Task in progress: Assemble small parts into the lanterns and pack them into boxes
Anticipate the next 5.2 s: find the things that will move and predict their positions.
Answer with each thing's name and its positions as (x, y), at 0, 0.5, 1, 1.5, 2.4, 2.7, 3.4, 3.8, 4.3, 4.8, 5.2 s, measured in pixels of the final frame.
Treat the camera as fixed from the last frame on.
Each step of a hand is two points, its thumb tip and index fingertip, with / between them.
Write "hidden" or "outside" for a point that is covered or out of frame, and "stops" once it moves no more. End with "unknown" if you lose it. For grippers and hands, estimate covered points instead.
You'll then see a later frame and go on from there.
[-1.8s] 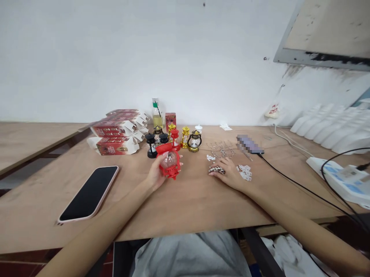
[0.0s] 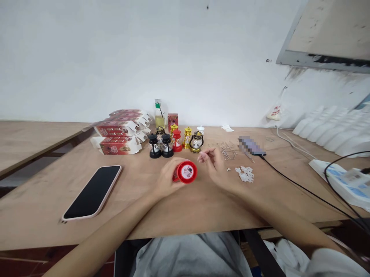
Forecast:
red lantern with clear globe: (184, 172) (186, 173) (186, 173) (187, 172) (182, 171) (184, 173) (185, 172) (185, 173) (189, 179) (188, 175) (185, 173)
silver button battery: (200, 158) (193, 172) (189, 174) (189, 174) hidden hidden hidden hidden hidden hidden hidden
silver button battery: hidden hidden hidden hidden hidden hidden hidden (210, 168) (195, 178) (190, 176) hidden
left hand: (191, 179)/(189, 165) (192, 180)/(190, 167) (192, 181)/(190, 168) (190, 181)/(190, 166) (186, 176)/(185, 165) (189, 179)/(188, 168) (189, 178)/(188, 168) (189, 179)/(189, 168) (196, 185)/(195, 173) (193, 182)/(192, 170) (189, 179)/(189, 168)
right hand: (202, 155)/(202, 157) (196, 171)/(198, 174) (194, 174)/(191, 173) (202, 168)/(199, 169) (213, 169)/(214, 168) (211, 170)/(216, 170) (209, 170)/(213, 170) (209, 167)/(213, 168) (196, 179)/(195, 179) (210, 162)/(208, 163) (215, 166)/(218, 167)

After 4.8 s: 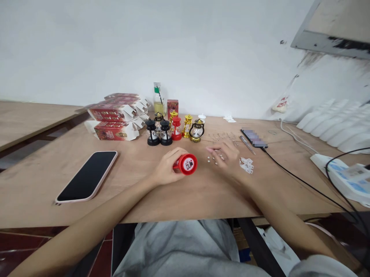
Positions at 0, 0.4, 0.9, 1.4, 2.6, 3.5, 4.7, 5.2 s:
silver button battery: hidden hidden (214, 159) (194, 166) (190, 170) hidden hidden hidden
left hand: (190, 170)/(191, 158) (186, 168)/(187, 156) (188, 168)/(188, 156) (191, 170)/(190, 159) (191, 174)/(191, 162) (189, 172)/(189, 162) (186, 167)/(186, 157) (186, 164)/(185, 154)
right hand: (210, 151)/(207, 152) (214, 156)/(217, 157) (211, 159)/(216, 160) (197, 164)/(197, 165) (189, 171)/(195, 159) (190, 169)/(190, 159) (190, 172)/(185, 165) (241, 156)/(236, 152)

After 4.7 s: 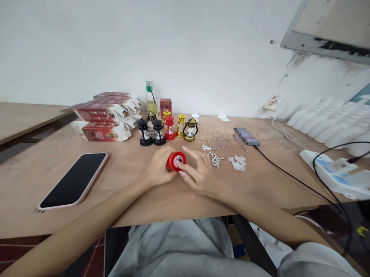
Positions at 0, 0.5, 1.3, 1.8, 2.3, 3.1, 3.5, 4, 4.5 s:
white plastic battery cover: hidden hidden (209, 144) (186, 151) (186, 155) (181, 165) stops
left hand: (180, 167)/(179, 156) (179, 164)/(178, 154) (179, 165)/(178, 154) (179, 165)/(178, 154) (179, 165)/(178, 155) (184, 173)/(183, 161) (184, 172)/(184, 161) (176, 168)/(182, 161) (181, 167)/(185, 152)
right hand: (183, 172)/(178, 165) (235, 154)/(229, 150) (207, 145)/(207, 143) (185, 152)/(183, 147) (184, 154)/(185, 152) (180, 166)/(180, 163) (180, 167)/(180, 165) (179, 171)/(183, 160) (188, 168)/(181, 168)

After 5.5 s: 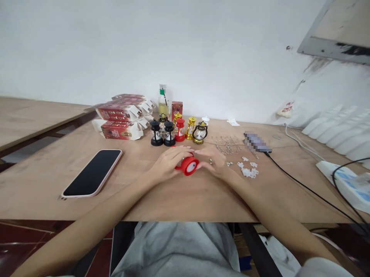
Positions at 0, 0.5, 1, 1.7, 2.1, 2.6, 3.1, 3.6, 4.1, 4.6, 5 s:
red lantern with clear globe: (187, 165) (185, 160) (184, 159) (183, 157) (185, 160) (185, 161) stops
white plastic battery cover: (191, 167) (188, 162) (187, 161) (185, 157) (187, 161) (188, 161) (188, 161) (189, 162) stops
small white plastic tab: hidden hidden (211, 150) (200, 150) (190, 161) (190, 161) (190, 163) (190, 166) (190, 166) (190, 165) hidden
left hand: (189, 167)/(193, 156) (185, 163)/(189, 153) (186, 163)/(188, 152) (186, 165)/(185, 153) (187, 169)/(190, 156) stops
right hand: (197, 164)/(195, 154) (213, 146)/(214, 148) (210, 148)/(212, 150) (203, 151)/(204, 150) (195, 163)/(193, 162) (199, 162)/(188, 164) (196, 164)/(189, 167) (198, 163)/(191, 169) (196, 164)/(190, 167) (194, 164)/(190, 166) (190, 169)/(191, 155)

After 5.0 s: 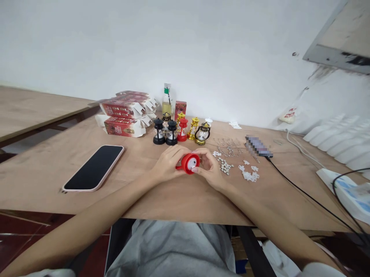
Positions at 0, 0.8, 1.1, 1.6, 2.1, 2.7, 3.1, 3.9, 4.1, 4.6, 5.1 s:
red lantern with clear globe: (188, 163) (188, 164) (188, 164) (188, 164) (188, 162) (183, 154) (179, 149) stops
white plastic battery cover: (191, 164) (191, 165) (191, 165) (191, 165) (190, 163) (184, 153) (180, 148) hidden hidden hidden hidden
left hand: (194, 168)/(191, 156) (193, 169)/(192, 157) (192, 168)/(192, 157) (192, 167)/(191, 157) (192, 167)/(191, 155) (187, 159)/(188, 148) stops
right hand: (192, 169)/(194, 155) (192, 170)/(194, 157) (192, 169)/(193, 157) (192, 169)/(193, 157) (192, 165)/(192, 155) (235, 138)/(234, 139) (234, 141)/(234, 142) (242, 139)/(239, 134) (243, 136)/(240, 132) (237, 138)/(231, 140) (233, 137)/(230, 138)

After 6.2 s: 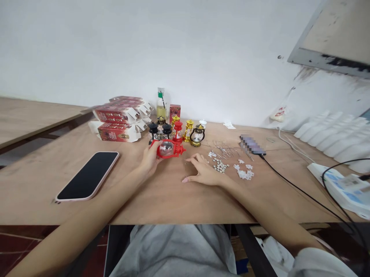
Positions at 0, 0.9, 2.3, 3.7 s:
red lantern with clear globe: (168, 149) (177, 153) stops
thin metal wire handle: (187, 161) (196, 155) stops
left hand: (163, 143)/(165, 142) (173, 146)/(173, 145) stops
right hand: (182, 184)/(184, 161) (188, 164)/(191, 147) (188, 164)/(189, 146) (186, 168)/(190, 154)

